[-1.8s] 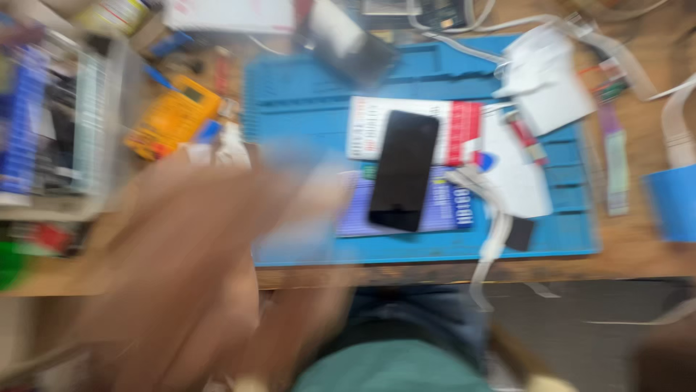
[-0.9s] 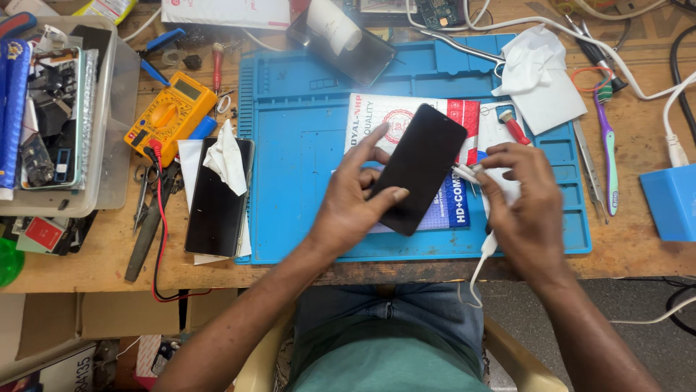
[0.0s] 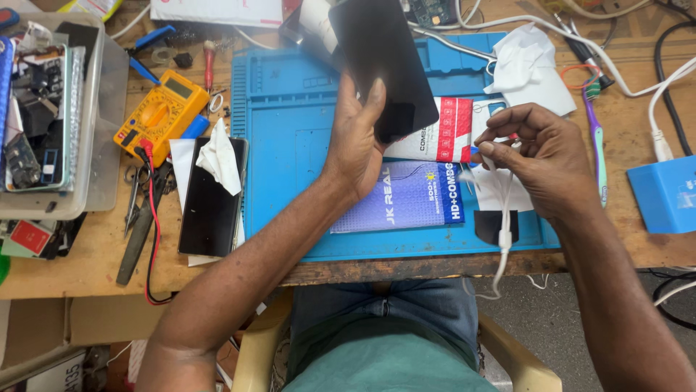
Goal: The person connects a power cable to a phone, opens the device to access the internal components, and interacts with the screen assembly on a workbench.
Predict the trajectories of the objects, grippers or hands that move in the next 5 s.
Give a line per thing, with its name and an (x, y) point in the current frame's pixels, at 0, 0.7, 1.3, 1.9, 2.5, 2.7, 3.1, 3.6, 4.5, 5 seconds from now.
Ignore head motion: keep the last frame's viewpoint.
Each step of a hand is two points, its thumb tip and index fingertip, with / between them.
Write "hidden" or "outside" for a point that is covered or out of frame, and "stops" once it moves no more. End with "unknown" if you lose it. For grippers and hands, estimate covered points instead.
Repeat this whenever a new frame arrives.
black smartphone with open back: (384, 68) (383, 71) (386, 77) (369, 76) (362, 72) (364, 73) (364, 74) (352, 57) (388, 61) (413, 75)
white multi-head charging cable: (505, 237) (502, 238) (497, 238) (467, 223) (448, 210) (450, 211) (449, 211) (449, 215) (431, 238) (424, 254)
left hand: (379, 82)/(371, 52) (390, 102)/(370, 67) (396, 104)/(378, 71) (372, 88)/(380, 83) (375, 90)/(371, 79) (375, 91)/(367, 78) (376, 92)/(367, 79) (386, 100)/(353, 71) (400, 101)/(369, 63) (393, 100)/(393, 85)
right hand: (483, 149)/(490, 125) (509, 159)/(511, 146) (506, 150)/(497, 141) (419, 140)/(423, 120) (418, 129)/(410, 120) (420, 130)/(413, 120) (423, 131)/(416, 121) (422, 131)/(416, 126) (443, 103)/(431, 110) (428, 106)/(425, 89)

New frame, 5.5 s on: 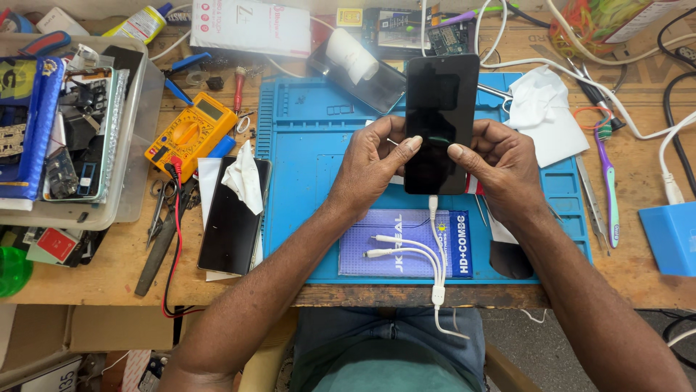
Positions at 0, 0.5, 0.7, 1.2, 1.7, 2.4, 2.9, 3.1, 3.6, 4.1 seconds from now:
black smartphone with open back: (439, 124) (440, 125) (434, 135) (424, 155) (422, 161) (424, 163) (428, 149) (431, 149) (429, 148) (409, 168)
white multi-head charging cable: (438, 294) (438, 295) (440, 305) (419, 317) (414, 320) (413, 319) (415, 320) (415, 320) (420, 318) (418, 328)
left hand: (419, 141)/(422, 134) (419, 141)/(421, 134) (419, 136)/(423, 133) (394, 130)/(442, 136) (388, 138)/(444, 140) (392, 139)/(438, 143) (416, 150)/(402, 101) (411, 144)/(403, 105) (417, 147)/(419, 136) (410, 132)/(416, 127)
right hand: (451, 152)/(450, 136) (453, 152)/(449, 136) (452, 156)/(445, 142) (450, 164)/(449, 141) (467, 153)/(451, 136) (463, 159)/(442, 136) (445, 168)/(438, 146) (444, 159)/(437, 143) (443, 161)/(438, 147) (449, 165)/(438, 159)

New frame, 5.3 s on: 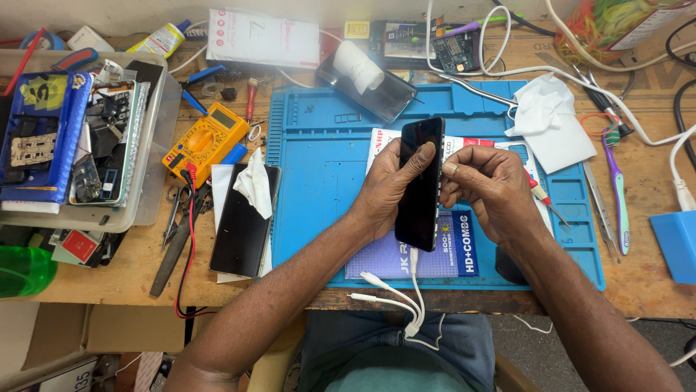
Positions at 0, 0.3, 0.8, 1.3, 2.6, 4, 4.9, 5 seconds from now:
black smartphone with open back: (420, 183) (419, 185) (420, 184) (420, 184) (420, 184) (420, 183) (420, 164) (423, 162)
white multi-head charging cable: (412, 328) (413, 329) (412, 329) (413, 328) (410, 327) (410, 327) (427, 327) (428, 325)
left hand: (425, 147)/(430, 152) (427, 150)/(430, 152) (428, 150)/(430, 152) (428, 150)/(430, 152) (428, 152)/(426, 149) (429, 152)/(425, 147) (407, 133)/(414, 118) (411, 139)/(415, 123)
right hand: (449, 168)/(445, 172) (451, 168)/(448, 173) (452, 168)/(449, 172) (453, 167)/(449, 170) (453, 165)/(449, 170) (454, 164)/(449, 169) (440, 182)/(437, 171) (444, 179)/(440, 168)

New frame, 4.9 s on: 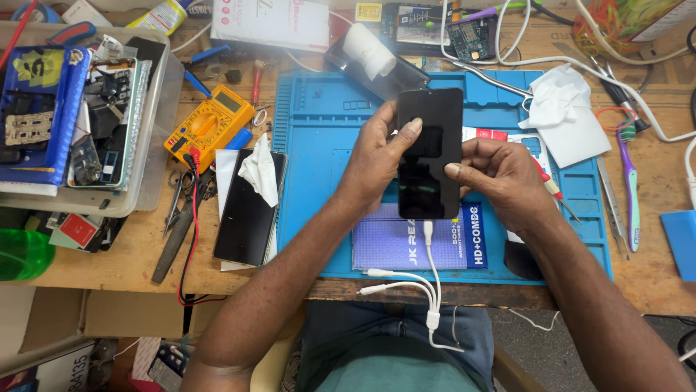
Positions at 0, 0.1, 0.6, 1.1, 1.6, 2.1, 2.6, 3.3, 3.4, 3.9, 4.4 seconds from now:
black smartphone with open back: (430, 154) (434, 152) (437, 147) (433, 147) (431, 146) (435, 160) (411, 100) (396, 93) (394, 93) (363, 83) (405, 145)
white multi-head charging cable: (433, 319) (434, 317) (433, 319) (433, 317) (432, 313) (428, 325) (457, 277) (457, 262) (456, 258) (588, 209) (593, 223)
left hand: (420, 120)/(426, 105) (423, 127)/(427, 110) (435, 144)/(439, 128) (415, 120)/(437, 123) (414, 128)/(411, 104) (423, 132)/(409, 101) (412, 119)/(417, 107) (403, 111)/(399, 101) (391, 98)/(385, 88) (335, 73)/(362, 55) (366, 107)/(433, 110)
right hand: (450, 172)/(446, 161) (454, 169)/(449, 158) (459, 165)/(453, 151) (461, 156)/(450, 154) (458, 157)/(448, 149) (461, 158)/(449, 158) (470, 147)/(456, 167) (428, 159)/(430, 186) (428, 163)/(432, 192) (638, 107)/(627, 118) (453, 135)/(447, 102)

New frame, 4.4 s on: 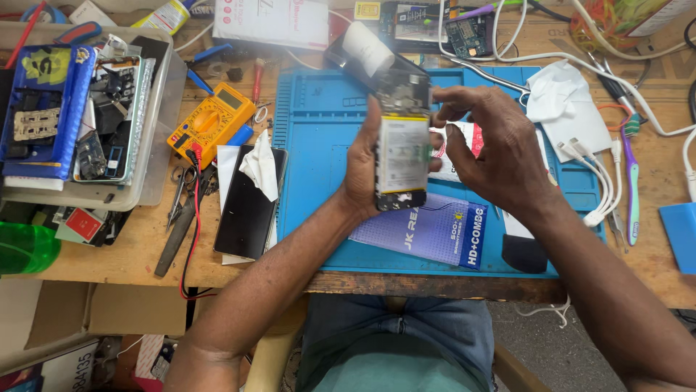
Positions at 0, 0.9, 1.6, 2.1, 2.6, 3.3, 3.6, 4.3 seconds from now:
black smartphone with open back: (403, 139) (419, 151) (418, 153) (420, 156) (412, 152) (427, 148) (413, 230) (402, 211)
left hand: (365, 102)/(431, 104) (396, 115)/(444, 126) (393, 114)/(447, 121) (400, 117)/(451, 130) (386, 110)/(434, 121) (367, 120)/(341, 52) (379, 273)/(385, 186) (373, 169)/(351, 101)
right hand: (451, 128)/(444, 95) (446, 135)/(445, 104) (441, 138)/(441, 109) (442, 137)/(441, 106) (438, 142)/(427, 121) (448, 209)/(455, 123) (441, 268)/(438, 202) (463, 165)/(460, 105)

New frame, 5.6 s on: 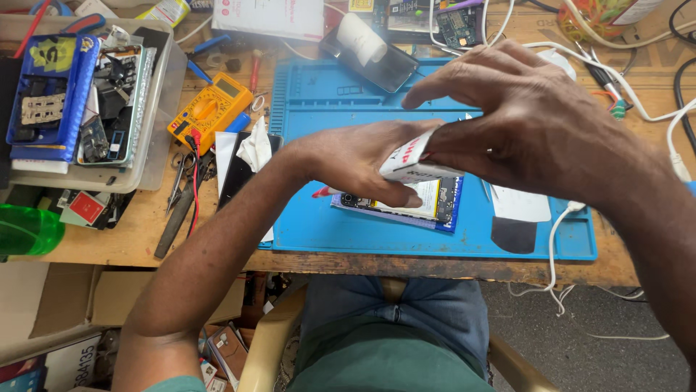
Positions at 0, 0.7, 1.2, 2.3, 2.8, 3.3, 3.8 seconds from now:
black smartphone with open back: (400, 201) (400, 201) (400, 201) (400, 201) (387, 188) (371, 154) (365, 165)
purple JK Real box: (398, 207) (398, 207) (398, 207) (398, 207) (384, 185) (372, 149) (382, 179)
red and white LCD box: (411, 158) (354, 94) (350, 85) (456, 128) (458, 200) (439, 171) (458, 168)
replacement phone screen assembly: hidden (476, 75) (469, 82) (282, 31) (303, 62) (316, 51) (365, 84)
left hand: (410, 204)/(446, 127) (393, 92)/(392, 64) (414, 111)/(424, 97) (266, 38)/(249, 13) (286, 46)/(273, 28) (297, 51)/(281, 25) (386, 128)/(374, 91)
right hand: (439, 167)/(427, 154) (547, 39)/(535, 48) (525, 88)/(530, 56) (452, 161)/(436, 146) (433, 227)/(437, 191) (410, 193)/(411, 158) (433, 175)/(438, 118)

